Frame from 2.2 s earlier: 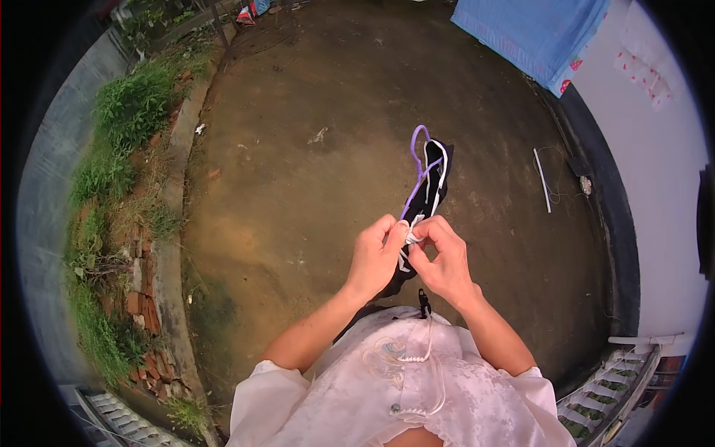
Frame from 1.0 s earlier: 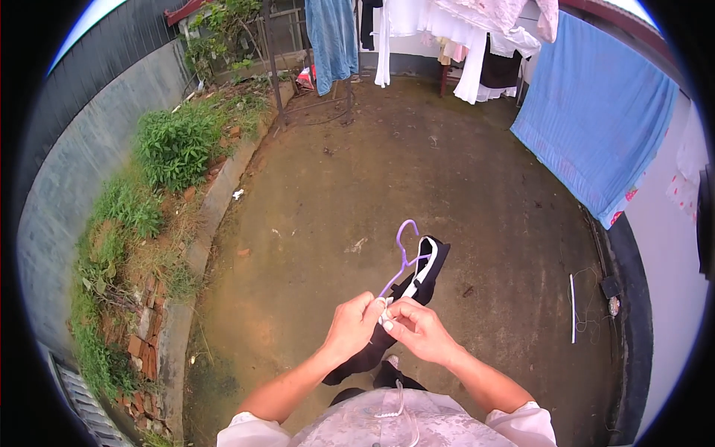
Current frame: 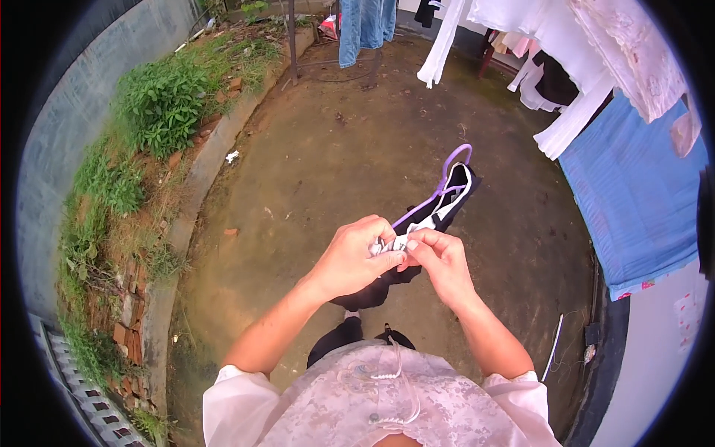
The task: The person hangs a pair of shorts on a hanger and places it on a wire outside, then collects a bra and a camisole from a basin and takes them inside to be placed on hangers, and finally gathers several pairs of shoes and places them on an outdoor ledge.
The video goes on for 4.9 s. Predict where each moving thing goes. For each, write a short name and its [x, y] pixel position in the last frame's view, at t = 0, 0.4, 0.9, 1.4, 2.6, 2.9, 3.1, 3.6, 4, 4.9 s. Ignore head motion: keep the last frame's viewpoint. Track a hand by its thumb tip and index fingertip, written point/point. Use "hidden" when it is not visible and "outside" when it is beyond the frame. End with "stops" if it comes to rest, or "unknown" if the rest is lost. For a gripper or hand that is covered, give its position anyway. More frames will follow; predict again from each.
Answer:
black pants with white waistband: [416, 229] [408, 198] [390, 185] [365, 146] [248, 103] [245, 123] [276, 127] [300, 109] [296, 106] [306, 97]
purple hanger: [440, 192] [430, 184] [397, 116] [351, 60] outside outside [246, 23] [265, 47] [292, 35] [306, 18]
left hand: [403, 256]/[388, 248] [395, 234]/[387, 224] [392, 162]/[375, 173] [342, 102]/[336, 98] outside/[281, 0] [244, 22]/[238, 31] [226, 45]/[221, 53] [238, 65]/[236, 58] [265, 56]/[262, 57] [237, 86]/[245, 90]
right hand: [407, 243]/[400, 242] [404, 219]/[403, 228] [395, 155]/[395, 167] [407, 116]/[402, 114] [287, 125]/[295, 109] [313, 117]/[311, 117] [342, 87]/[336, 84] [368, 51]/[366, 47] [330, 38]/[329, 43] [316, 14]/[318, 23]

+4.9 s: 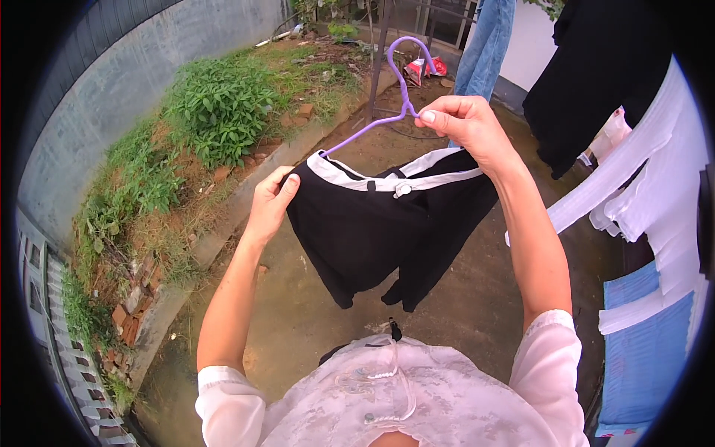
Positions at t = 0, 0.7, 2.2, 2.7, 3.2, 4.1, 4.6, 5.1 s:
black pants with white waistband: [380, 229] [391, 216] [386, 252] [389, 248] [407, 210] [417, 177] [432, 137] [435, 74]
purple hanger: [407, 112] [403, 83] [432, 138] [439, 150] [474, 97] [449, 52] [474, 2] outside
left hand: [296, 173]/[305, 176] [319, 130]/[311, 137] [323, 185]/[323, 197] [345, 199]/[342, 208] [304, 138]/[322, 134] [404, 58]/[398, 61] outside outside
right hand: [423, 113]/[421, 123] [513, 132]/[502, 118] [430, 130]/[430, 135] [441, 147]/[439, 154] [476, 85]/[469, 96] [492, 69]/[483, 66] [480, 179]/[505, 153] [450, 176]/[449, 171]

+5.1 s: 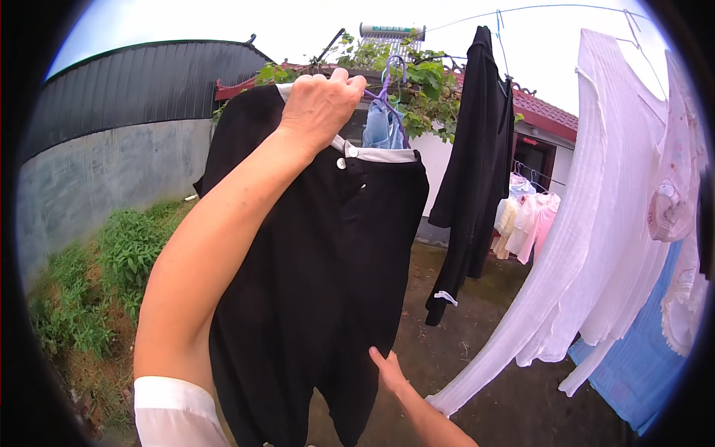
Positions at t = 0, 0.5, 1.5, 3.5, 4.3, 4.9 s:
black pants with white waistband: [318, 268] [366, 198] [429, 199] [414, 177] [380, 309] [380, 309]
purple hanger: [382, 98] [424, 61] [462, 73] hidden hidden hidden
left hand: [357, 91]/[344, 88] [398, 57]/[399, 58] [452, 41]/[447, 48] [326, 178]/[322, 141] [398, 397]/[400, 409] unknown
right hand: [362, 354]/[364, 345] [358, 326]/[374, 313] [452, 333]/[470, 322] [361, 268]/[392, 265] outside unknown

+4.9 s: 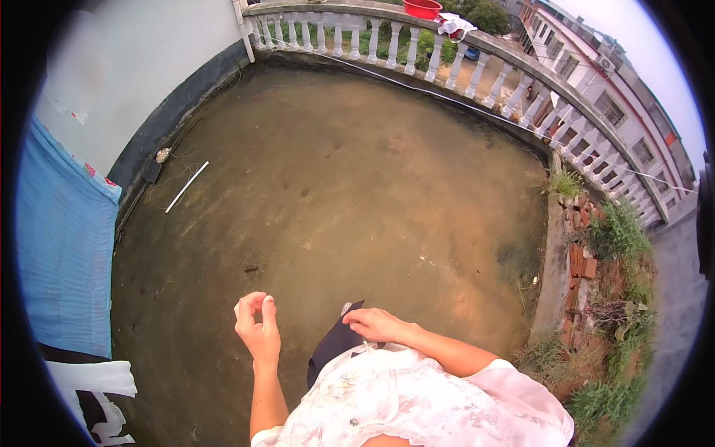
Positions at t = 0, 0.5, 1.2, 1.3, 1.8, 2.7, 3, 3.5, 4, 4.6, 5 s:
white lace bra: [451, 27] [451, 27] [451, 27] [451, 27] [451, 27] [454, 27] [445, 34] [431, 35] [431, 31] [405, 48] hidden
pale lavender bra: [461, 23] [461, 23] [461, 23] [461, 23] [461, 23] [461, 23] [446, 21] [441, 16] [430, 29] [411, 44] [378, 67]
red camisole: [456, 35] [456, 35] [456, 35] [456, 35] [456, 35] [456, 35] [456, 35] [456, 35] [444, 36] [430, 40] [386, 43]
left hand: [266, 298]/[267, 301] [403, 137]/[400, 137] [402, 82]/[401, 82] [407, 75]/[406, 75] [440, 46]/[437, 44] [455, 25]/[452, 28] [441, 30]/[439, 33] [427, 25]/[433, 33] [424, 31]/[421, 33] [405, 48]/[404, 50] [387, 64]/[381, 70]
right hand: [354, 326]/[347, 321] [417, 217]/[412, 217] [424, 85]/[420, 86] [429, 80]/[425, 82] [458, 38]/[461, 41] [463, 32]/[459, 28] [452, 22]/[454, 21] [445, 29]/[443, 25] [451, 32]/[451, 30] [431, 27]/[425, 28] [384, 33]/[378, 34]

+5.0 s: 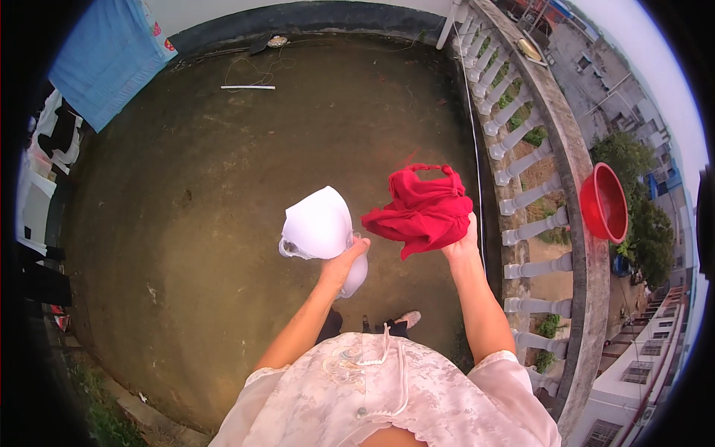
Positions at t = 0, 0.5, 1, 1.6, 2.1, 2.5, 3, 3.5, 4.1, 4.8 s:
white lace bra: hidden hidden hidden hidden hidden hidden hidden [42, 148] hidden [56, 99]
pale lavender bra: [324, 232] [187, 228] [116, 213] [98, 203] [123, 159] [107, 145] [77, 150] [44, 139] hidden hidden
red camisole: [425, 212] [231, 192] [143, 152] [145, 128] [138, 149] [122, 128] [108, 127] [91, 118] [83, 103] [62, 84]
left hand: [363, 241]/[355, 234] [184, 220]/[192, 211] [117, 201]/[123, 199] [94, 196]/[102, 193] [123, 154]/[127, 154] [104, 144]/[107, 146] [72, 153]/[74, 155] unknown
right hand: [457, 192]/[441, 182] [273, 123]/[262, 126] [171, 92]/[172, 92] [145, 106]/[143, 98] [126, 142]/[130, 147] [113, 135]/[114, 139] [105, 121]/[105, 124] [90, 113]/[90, 116] [83, 99]/[82, 101] unknown

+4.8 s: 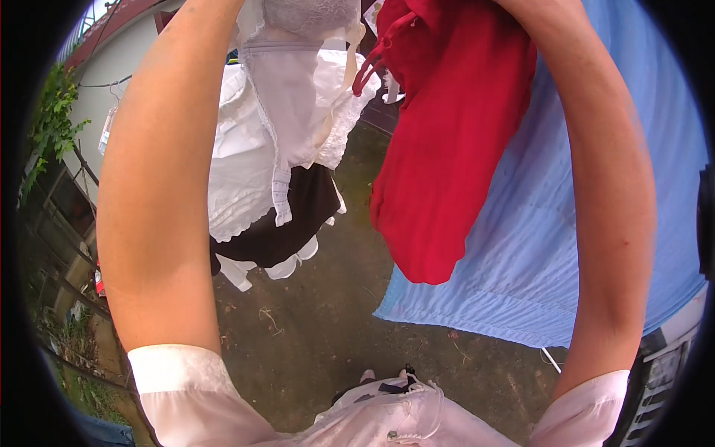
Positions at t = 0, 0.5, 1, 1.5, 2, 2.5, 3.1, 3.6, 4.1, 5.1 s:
pale lavender bra: [313, 17] [335, 17] [362, 19] hidden hidden hidden hidden hidden hidden hidden
red camisole: [447, 134] [453, 316] [507, 356] [544, 433] outside outside outside outside outside hidden
right hand: outside [459, 317]/[479, 269] [546, 344]/[537, 359] [592, 442]/[602, 427] outside outside outside unknown

